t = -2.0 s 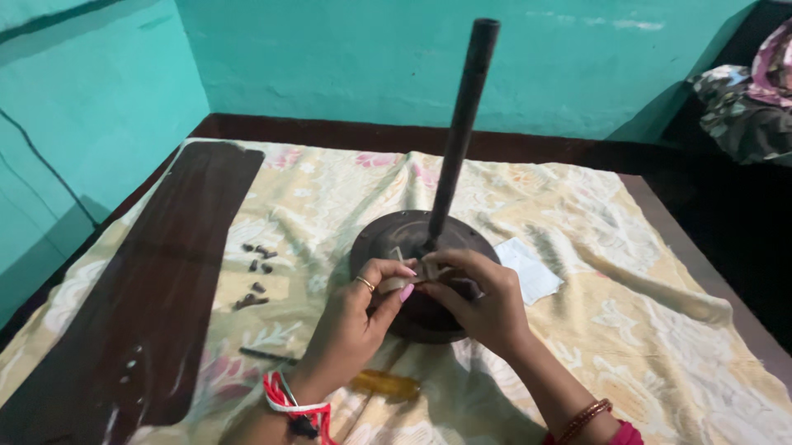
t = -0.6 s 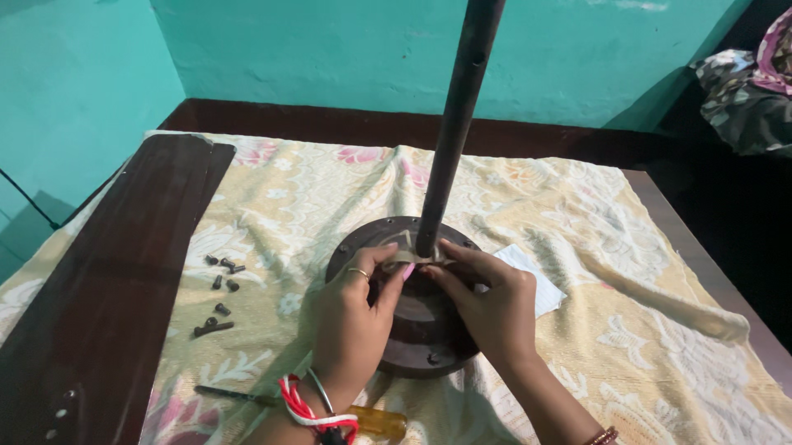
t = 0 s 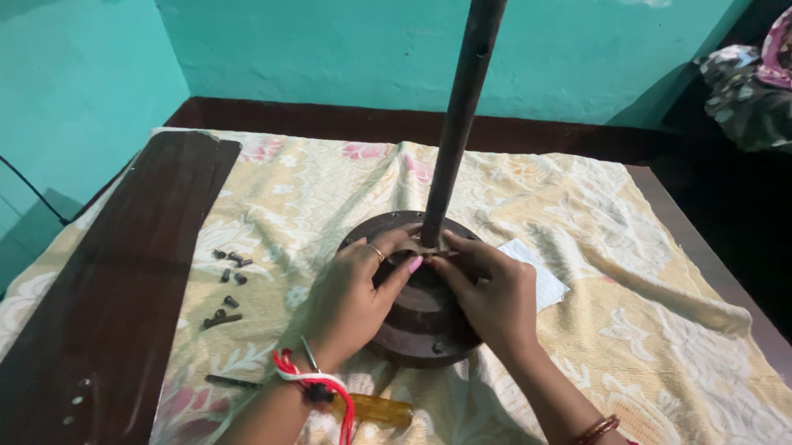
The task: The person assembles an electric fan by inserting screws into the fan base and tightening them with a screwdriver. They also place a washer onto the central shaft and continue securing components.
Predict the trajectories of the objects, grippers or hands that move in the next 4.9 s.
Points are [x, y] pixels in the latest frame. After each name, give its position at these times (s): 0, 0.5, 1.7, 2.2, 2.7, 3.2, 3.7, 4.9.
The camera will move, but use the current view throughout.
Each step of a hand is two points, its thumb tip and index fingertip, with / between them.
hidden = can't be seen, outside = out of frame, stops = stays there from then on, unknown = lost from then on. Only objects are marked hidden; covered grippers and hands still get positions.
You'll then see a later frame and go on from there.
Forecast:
yellow-handled screwdriver: [316, 397] [316, 397] [340, 396] [585, 319] [474, 349] [484, 333] stops
right hand: [439, 265]/[449, 235] [437, 260]/[448, 230] [402, 424]/[380, 382] [591, 353]/[585, 343] [493, 386]/[490, 353] [506, 384]/[508, 351] [504, 381]/[504, 348] [504, 378]/[491, 342]

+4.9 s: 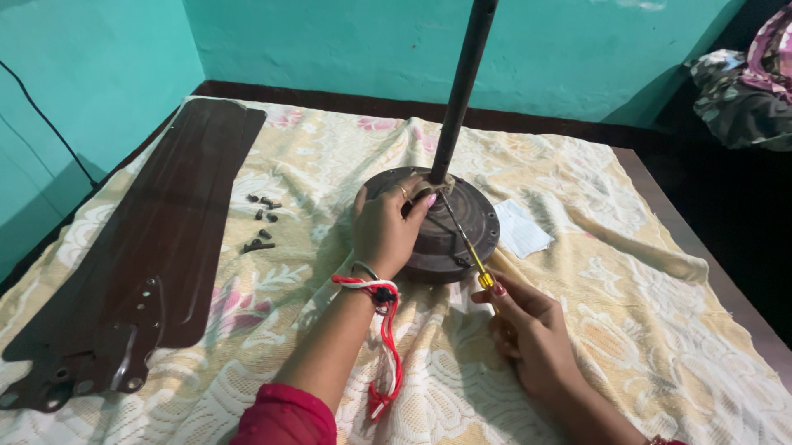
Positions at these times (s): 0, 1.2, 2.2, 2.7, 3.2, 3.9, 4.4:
right hand: [496, 296]/[487, 272] [503, 288]/[506, 277] [499, 293]/[515, 275] [497, 290]/[514, 272] [500, 287]/[513, 270] [499, 290]/[513, 272] [499, 290]/[504, 273]

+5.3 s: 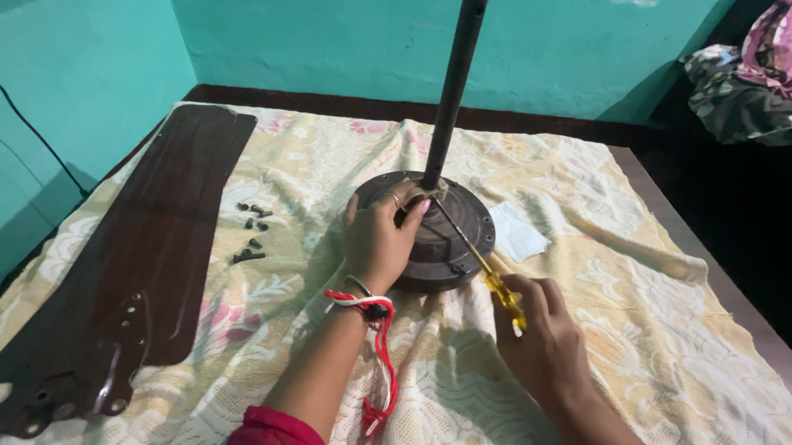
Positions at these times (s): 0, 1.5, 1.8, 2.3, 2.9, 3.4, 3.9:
right hand: [494, 300]/[506, 283] [494, 296]/[501, 283] [491, 298]/[502, 281] [493, 295]/[500, 268] [491, 294]/[501, 268] [493, 293]/[506, 269] [512, 300]/[500, 280]

